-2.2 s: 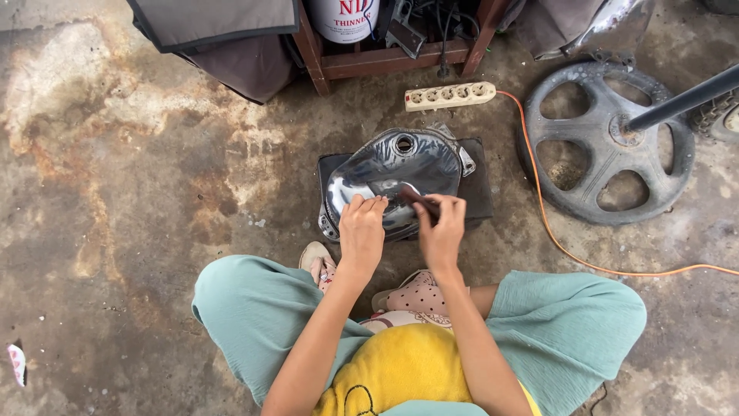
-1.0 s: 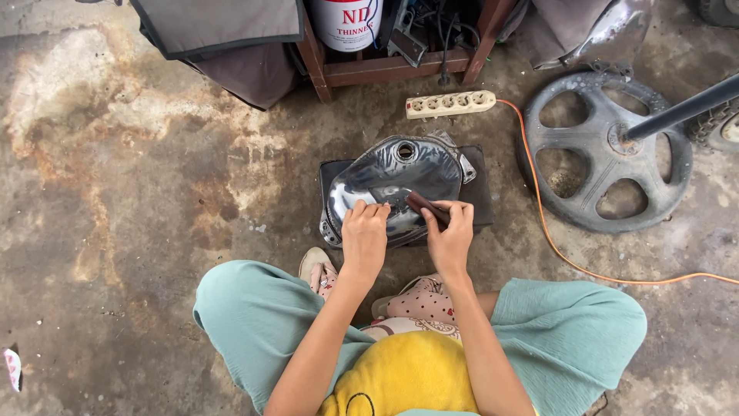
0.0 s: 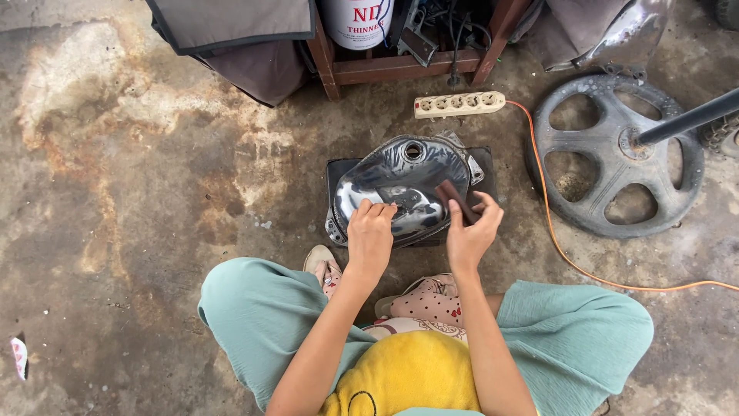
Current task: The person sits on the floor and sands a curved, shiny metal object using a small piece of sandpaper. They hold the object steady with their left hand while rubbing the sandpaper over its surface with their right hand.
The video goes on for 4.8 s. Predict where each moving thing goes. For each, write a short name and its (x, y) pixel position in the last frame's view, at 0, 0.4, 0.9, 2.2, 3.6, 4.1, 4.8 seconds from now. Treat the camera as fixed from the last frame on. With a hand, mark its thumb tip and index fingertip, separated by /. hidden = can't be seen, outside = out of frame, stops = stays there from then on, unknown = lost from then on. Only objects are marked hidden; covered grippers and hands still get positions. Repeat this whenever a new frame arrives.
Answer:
right hand: (451, 201)/(474, 195) (454, 202)/(474, 196) (451, 200)/(470, 197) (457, 203)/(473, 199) (450, 209)/(460, 206) (441, 209)/(450, 206) (450, 207)/(457, 202)

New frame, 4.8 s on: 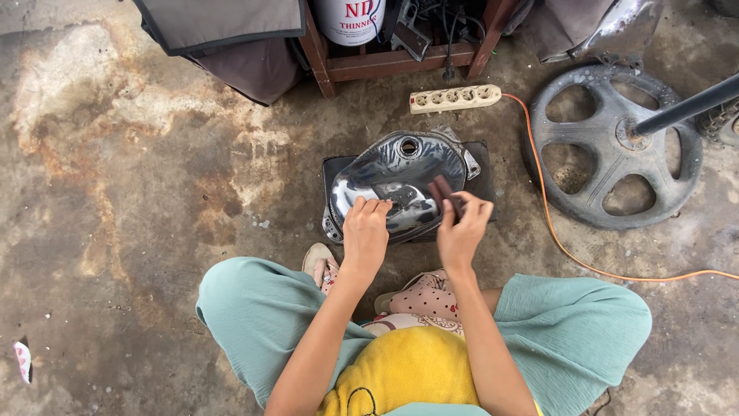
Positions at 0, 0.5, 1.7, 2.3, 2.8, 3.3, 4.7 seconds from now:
folded dark brown sandpaper: (446, 196) (433, 201) (420, 203) (446, 192) (427, 200) stops
right hand: (445, 202)/(452, 198) (430, 204)/(437, 198) (426, 214)/(421, 194) (450, 203)/(446, 184) (434, 208)/(425, 190) stops

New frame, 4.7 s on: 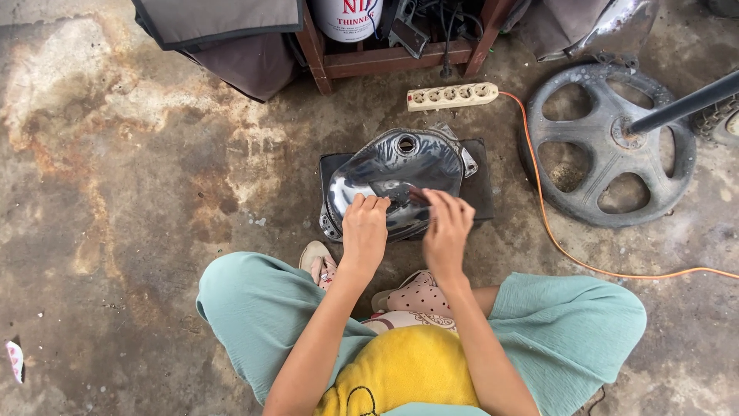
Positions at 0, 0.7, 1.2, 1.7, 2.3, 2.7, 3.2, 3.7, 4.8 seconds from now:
folded dark brown sandpaper: (424, 199) (431, 195) (444, 196) (443, 198) (423, 201) (424, 200) (447, 191) stops
right hand: (432, 206)/(422, 190) (439, 205)/(430, 187) (451, 205)/(444, 187) (451, 210)/(445, 191) (434, 210)/(425, 191) (431, 208)/(425, 189) (451, 198)/(450, 183) stops

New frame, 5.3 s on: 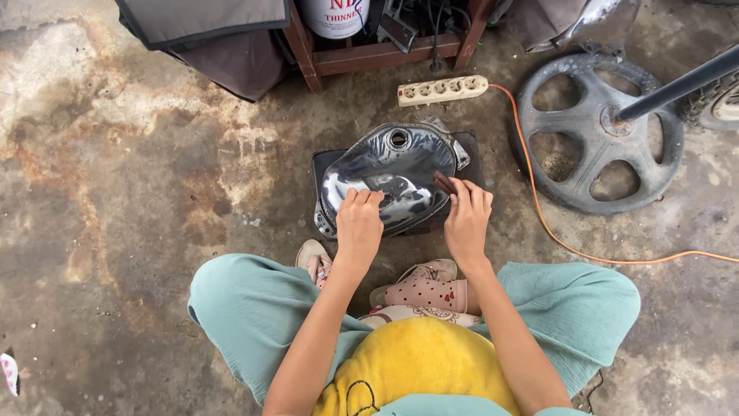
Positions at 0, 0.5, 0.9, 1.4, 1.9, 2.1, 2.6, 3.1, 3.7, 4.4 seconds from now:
folded dark brown sandpaper: (447, 185) (410, 201) (400, 209) (417, 191) (414, 187) (409, 205) (427, 177) (411, 194) (418, 195) (397, 215)
right hand: (451, 194)/(449, 178) (424, 197)/(405, 193) (412, 206)/(395, 203) (433, 190)/(414, 183) (434, 186)/(415, 178) (423, 201)/(405, 194) (448, 181)/(430, 169) (431, 196)/(413, 187) (436, 196)/(420, 187) (416, 212)/(400, 206)

